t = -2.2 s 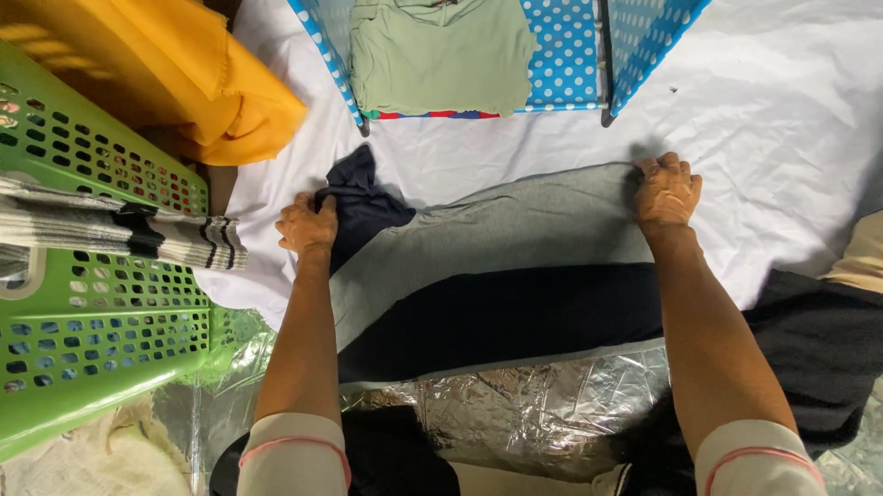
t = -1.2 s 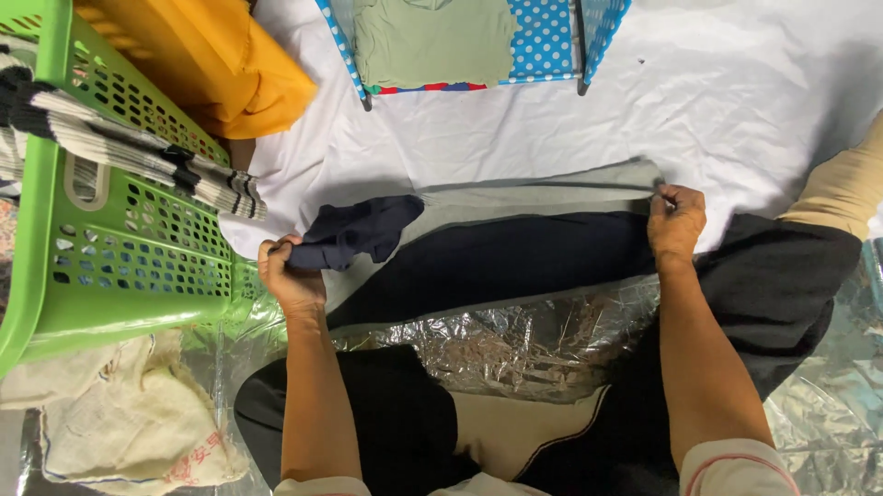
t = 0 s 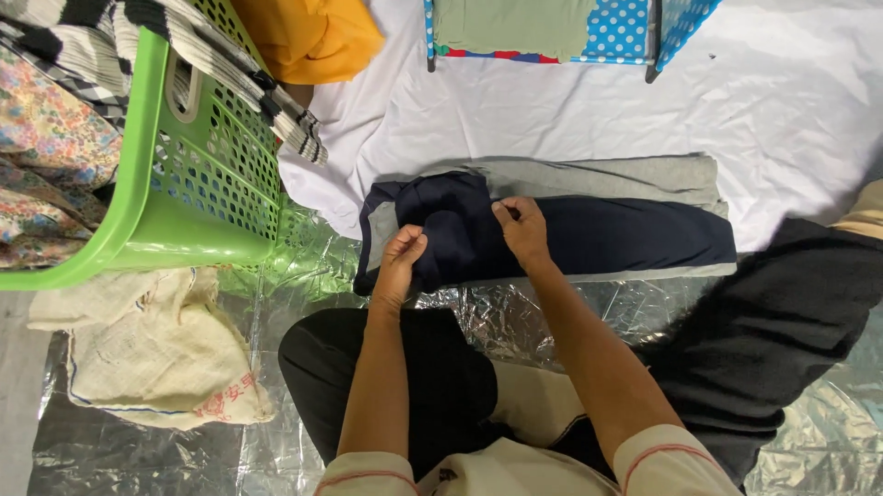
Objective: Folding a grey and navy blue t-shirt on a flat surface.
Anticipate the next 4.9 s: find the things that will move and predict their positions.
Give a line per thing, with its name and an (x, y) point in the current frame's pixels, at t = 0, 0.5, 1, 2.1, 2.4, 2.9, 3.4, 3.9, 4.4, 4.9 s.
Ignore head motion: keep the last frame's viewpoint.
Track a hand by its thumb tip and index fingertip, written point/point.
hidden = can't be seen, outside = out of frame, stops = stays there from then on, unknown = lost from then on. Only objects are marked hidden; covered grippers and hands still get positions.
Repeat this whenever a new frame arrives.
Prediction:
left hand: (418, 233)/(424, 236) (445, 250)/(444, 236) (438, 249)/(434, 246) (386, 201)/(387, 196) (377, 217)/(377, 198) (439, 241)/(440, 233) (435, 255)/(431, 233) (425, 229)/(429, 228) (424, 227)/(427, 225) (399, 219)/(397, 234)
right hand: (495, 202)/(501, 203) (479, 237)/(481, 227) (645, 235)/(651, 234) (626, 239)/(628, 246) (642, 245)/(650, 248) (659, 234)/(667, 238) (682, 260)/(694, 254) (670, 267)/(689, 265) (669, 262)/(678, 259) (742, 265)/(745, 266)

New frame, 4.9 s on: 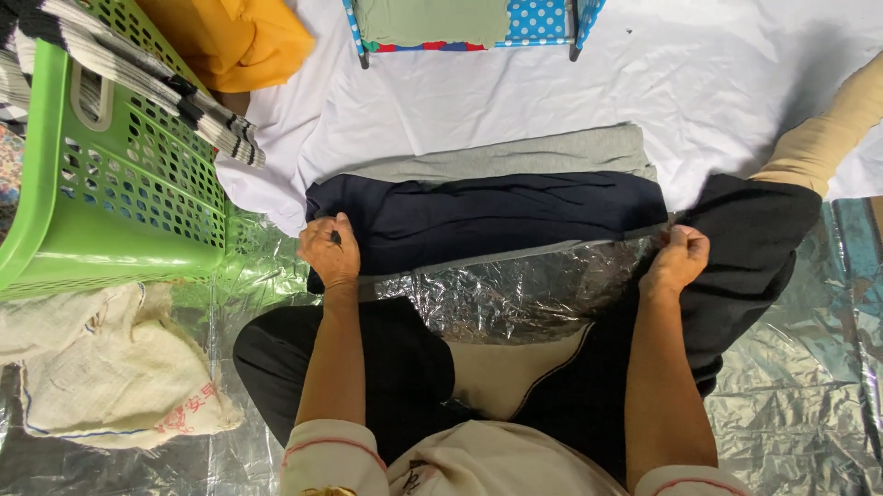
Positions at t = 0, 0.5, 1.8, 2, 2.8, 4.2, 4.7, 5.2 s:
left hand: (342, 215)/(342, 231) (380, 223)/(351, 193) (391, 225)/(355, 195) (415, 248)/(389, 207) (377, 232)/(377, 242) (365, 214)/(348, 217) (340, 203)/(329, 206) (364, 189)/(340, 171)
right hand: (675, 226)/(677, 226) (493, 184)/(508, 153) (608, 214)/(620, 204) (593, 239)/(612, 218) (693, 224)/(689, 227) (657, 175)/(656, 178) (655, 147)/(654, 150) (559, 158)/(576, 133)

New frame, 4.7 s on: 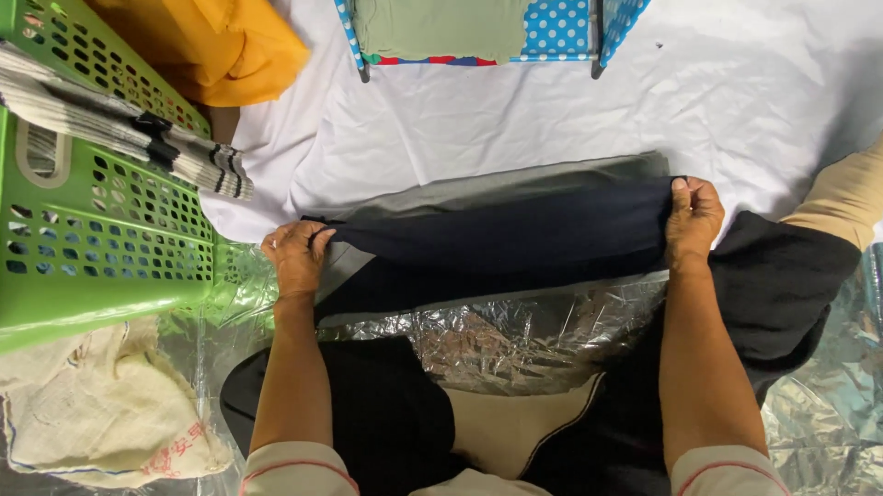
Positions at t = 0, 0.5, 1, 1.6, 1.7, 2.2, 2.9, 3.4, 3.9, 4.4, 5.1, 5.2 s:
left hand: (335, 231)/(323, 235) (360, 222)/(334, 202) (422, 241)/(381, 202) (404, 238)/(371, 207) (376, 229)/(355, 211) (310, 226)/(305, 226) (397, 235)/(373, 204) (407, 247)/(369, 211) (453, 257)/(434, 221) (452, 258)/(429, 218) (393, 268)/(360, 246) (381, 269)/(346, 253)
right hand: (681, 177)/(680, 181) (576, 196)/(596, 169) (586, 204)/(607, 176) (575, 201)/(598, 179) (575, 201)/(597, 181) (575, 200)/(598, 179) (572, 199)/(595, 178) (601, 206)/(625, 180) (482, 255)/(487, 220) (595, 208)/(621, 183) (499, 260)/(524, 227) (474, 264)/(492, 227)

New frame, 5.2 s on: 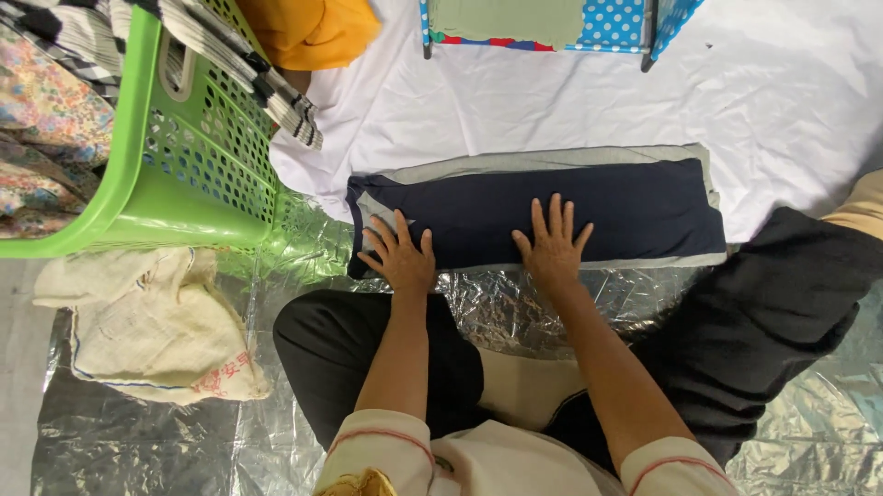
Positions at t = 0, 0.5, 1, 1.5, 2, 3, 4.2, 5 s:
grey and navy t-shirt: (535, 211) (538, 214) (539, 211) (538, 213) (536, 210) (605, 204) (610, 195) (607, 204)
left hand: (426, 230)/(396, 211) (403, 237)/(362, 227) (388, 237)/(355, 223) (389, 237)/(361, 223) (395, 243)/(372, 234) (542, 214)/(518, 176) (561, 218)/(545, 179) (554, 194)/(511, 189)
right hand: (515, 231)/(536, 199) (437, 198)/(448, 170) (424, 182)/(423, 158) (391, 187)/(393, 181) (393, 171)/(394, 167) (638, 166)/(597, 161) (711, 146)/(708, 170) (685, 214)/(710, 236)

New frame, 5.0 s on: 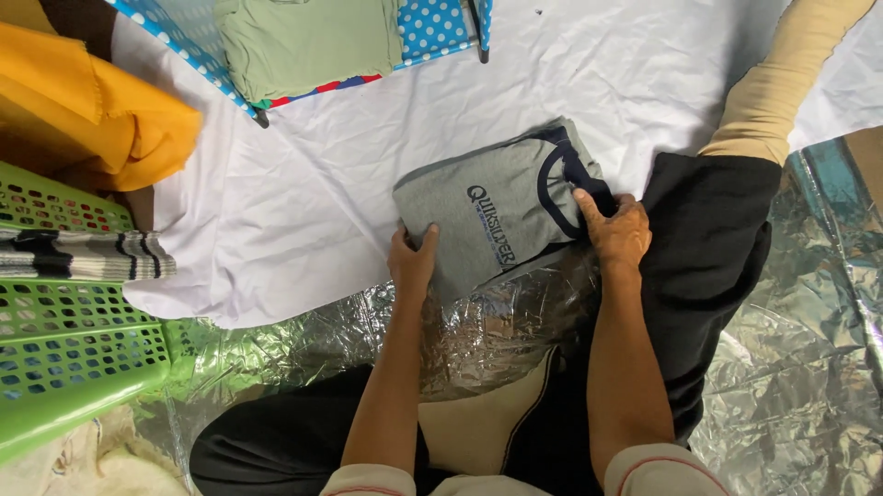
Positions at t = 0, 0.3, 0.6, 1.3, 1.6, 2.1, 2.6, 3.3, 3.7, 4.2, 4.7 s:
grey and navy t-shirt: (499, 209) (500, 211) (452, 187) (426, 221) (441, 239) (449, 237) stops
left hand: (438, 224)/(402, 227) (440, 218)/(418, 214) (374, 211)/(365, 210) (386, 272)/(375, 279) (422, 307)/(393, 309) (392, 293)/(381, 292) (397, 268)/(387, 266) (404, 194)/(386, 198) (388, 186)/(391, 194) (389, 185)/(392, 193) (396, 180)/(392, 188)
right hand: (578, 192)/(614, 201) (576, 201)/(597, 194) (556, 133)/(571, 133) (433, 281)/(462, 272) (476, 291)/(489, 273) (495, 277)/(500, 272) (508, 232)/(512, 229) (500, 184)/(507, 183) (506, 185)/(505, 184) (496, 192)/(499, 195) (524, 167)/(515, 183)

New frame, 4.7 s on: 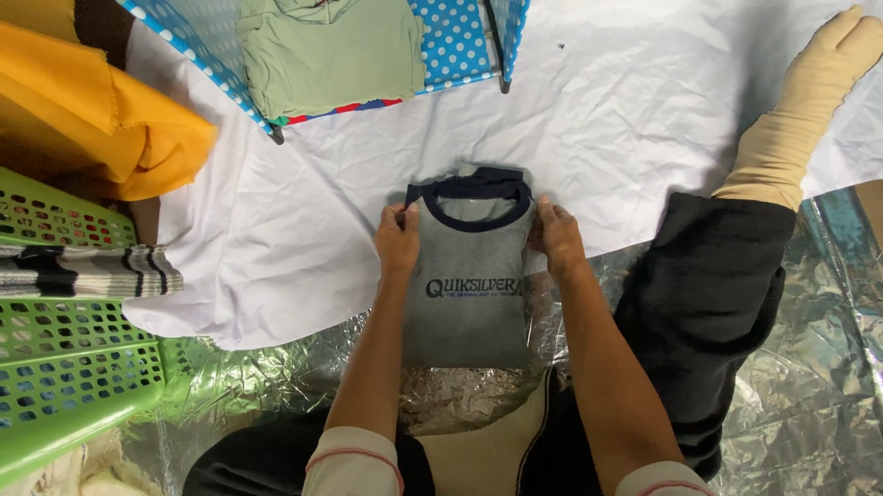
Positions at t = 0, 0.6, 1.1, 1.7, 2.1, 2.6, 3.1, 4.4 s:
grey and navy t-shirt: (468, 269) (474, 249) (476, 248) (476, 255) (476, 256) (477, 265) (479, 263) (454, 165)
left hand: (412, 204)/(406, 212) (421, 195)/(404, 185) (419, 270)/(409, 275) (413, 291)/(405, 303) (418, 312)/(410, 321) (465, 307)/(450, 274) (446, 286)/(416, 258) (383, 185)/(366, 180)
right hand: (542, 199)/(532, 214) (530, 185)/(538, 183) (534, 231)/(535, 237) (538, 280)/(535, 289) (528, 297)/(531, 298) (477, 300)/(491, 267) (502, 274)/(523, 251) (508, 176)/(520, 156)

